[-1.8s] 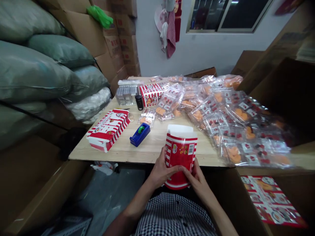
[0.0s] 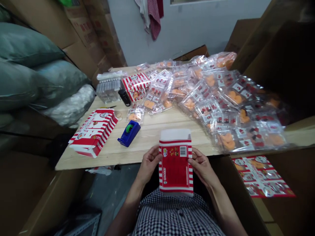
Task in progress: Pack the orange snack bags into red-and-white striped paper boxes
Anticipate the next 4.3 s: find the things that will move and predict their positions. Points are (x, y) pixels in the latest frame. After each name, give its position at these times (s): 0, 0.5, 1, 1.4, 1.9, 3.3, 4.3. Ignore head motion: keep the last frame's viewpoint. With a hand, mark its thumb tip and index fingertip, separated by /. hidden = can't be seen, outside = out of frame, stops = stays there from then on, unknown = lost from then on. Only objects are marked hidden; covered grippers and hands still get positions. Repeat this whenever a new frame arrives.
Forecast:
red-and-white striped paper box: (176, 163) (175, 168) (175, 176) (176, 177) (170, 176) (172, 180) (173, 187)
left hand: (163, 155)/(163, 144) (162, 152)/(163, 148) (161, 156)/(162, 155) (164, 154)/(162, 156) (163, 148)/(164, 144) (166, 151)/(170, 150) (167, 169)/(173, 157)
right hand: (188, 159)/(186, 149) (186, 164)/(182, 155) (186, 156)/(183, 150) (184, 153)/(187, 155) (180, 149)/(180, 144) (176, 153)/(172, 151) (182, 165)/(175, 159)

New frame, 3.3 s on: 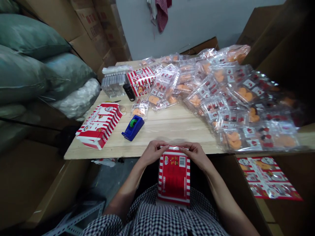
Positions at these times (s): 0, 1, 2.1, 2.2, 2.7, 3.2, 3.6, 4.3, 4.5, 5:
red-and-white striped paper box: (174, 176) (175, 182) (169, 173) (169, 173) (180, 162) (178, 158) (178, 141) (175, 136) (177, 136) (176, 157)
left hand: (170, 147)/(173, 146) (170, 164)/(177, 153) (162, 149)/(167, 148) (162, 148)/(167, 146) (128, 131)/(126, 135) (124, 137)/(124, 139) (138, 139)/(139, 136) (174, 137)/(162, 126) (175, 137)/(160, 126) (174, 142)/(169, 127)
right hand: (179, 149)/(176, 147) (185, 161)/(178, 156) (177, 151)/(174, 148) (175, 150)/(171, 147) (191, 148)/(190, 143) (190, 144)/(190, 139) (188, 142)/(185, 138) (183, 149)/(177, 143) (184, 148)/(180, 144) (186, 136)/(184, 133)

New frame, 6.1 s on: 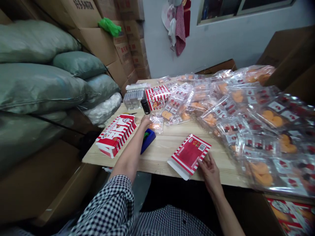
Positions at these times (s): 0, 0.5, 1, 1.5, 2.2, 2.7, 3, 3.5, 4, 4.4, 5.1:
red-and-white striped paper box: (190, 156) (190, 157) (190, 157) (188, 156) (189, 156) (191, 163) (192, 165) (194, 168) (195, 170) (193, 168) (188, 149)
clear orange snack bag: (156, 124) (158, 123) (158, 123) (159, 123) (146, 167) (144, 167) (151, 177) (154, 173) (158, 170) (166, 162) (187, 149)
right hand: (199, 159)/(208, 150) (206, 165)/(213, 157) (209, 163)/(215, 155) (188, 152)/(188, 144) (196, 175)/(183, 149) (188, 180)/(176, 149) (183, 180)/(177, 149) (185, 186)/(176, 154) (186, 187)/(178, 155) (181, 180)/(178, 151) (177, 162)/(211, 144)

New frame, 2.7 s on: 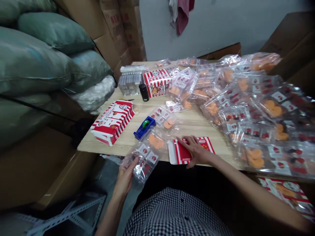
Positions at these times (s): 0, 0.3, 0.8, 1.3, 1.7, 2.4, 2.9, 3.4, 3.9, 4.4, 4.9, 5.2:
red-and-white striped paper box: (191, 150) (192, 151) (193, 154) (195, 156) (193, 155) (193, 137) (195, 145) (194, 143) (191, 191) stops
clear orange snack bag: (146, 155) (154, 163) (157, 160) (160, 157) (168, 149) (195, 136) (198, 143) (197, 141) (195, 172) (194, 170) (195, 168) hidden
left hand: (139, 158)/(137, 152) (148, 163)/(149, 157) (152, 160)/(152, 156) (157, 155)/(157, 153) (165, 149)/(164, 144) (189, 153)/(182, 130) (185, 142)/(191, 136) (186, 143)/(189, 141) (186, 166)/(187, 166) (186, 166)/(187, 164) (186, 166)/(187, 163) (184, 167)/(190, 164)
right hand: (187, 165)/(178, 137) (183, 165)/(179, 138) (184, 170)/(177, 141) (186, 171)/(179, 142) (182, 166)/(180, 139) (181, 150)/(219, 133) (219, 146)/(213, 136) (209, 144)/(208, 145) (204, 172)/(200, 167) (203, 169)/(200, 166) (205, 169)/(202, 165) (204, 170)/(203, 168)

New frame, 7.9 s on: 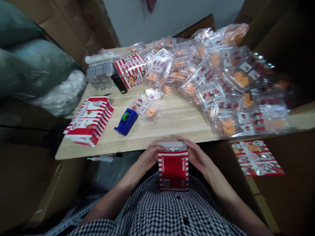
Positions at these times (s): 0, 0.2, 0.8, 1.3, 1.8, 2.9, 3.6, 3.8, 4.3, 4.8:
left hand: (166, 150)/(165, 149) (167, 149)/(165, 148) (167, 147)/(163, 145) (167, 148)/(163, 145) (170, 152)/(174, 146) (165, 149)/(170, 144) (167, 157)/(171, 149) (168, 154)/(171, 149) (167, 150)/(172, 149) (169, 147)/(173, 144)
right hand: (185, 144)/(179, 141) (186, 148)/(181, 141) (188, 151)/(182, 140) (188, 148)/(183, 138) (186, 151)/(183, 142) (184, 150)/(180, 146) (183, 154)/(181, 152) (181, 152)/(178, 151) (181, 150)/(175, 149) (178, 147)/(175, 147)

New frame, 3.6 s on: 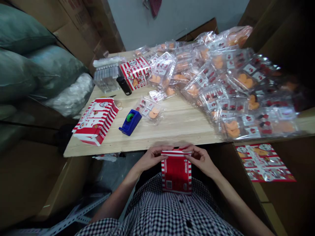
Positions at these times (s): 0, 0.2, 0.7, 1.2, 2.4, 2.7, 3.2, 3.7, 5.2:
left hand: (169, 157)/(174, 149) (170, 154)/(174, 150) (170, 150)/(174, 149) (172, 148)/(175, 145) (170, 156)/(174, 148) (167, 152)/(174, 148) (177, 148)/(181, 146) (174, 148)/(178, 145) (179, 149)/(181, 152)
right hand: (185, 155)/(184, 152) (183, 153)/(181, 152) (183, 150)/(177, 150) (180, 147)/(178, 147) (185, 151)/(180, 147) (182, 150)/(178, 147) (184, 150)/(180, 144) (184, 153)/(179, 142) (184, 153)/(179, 144)

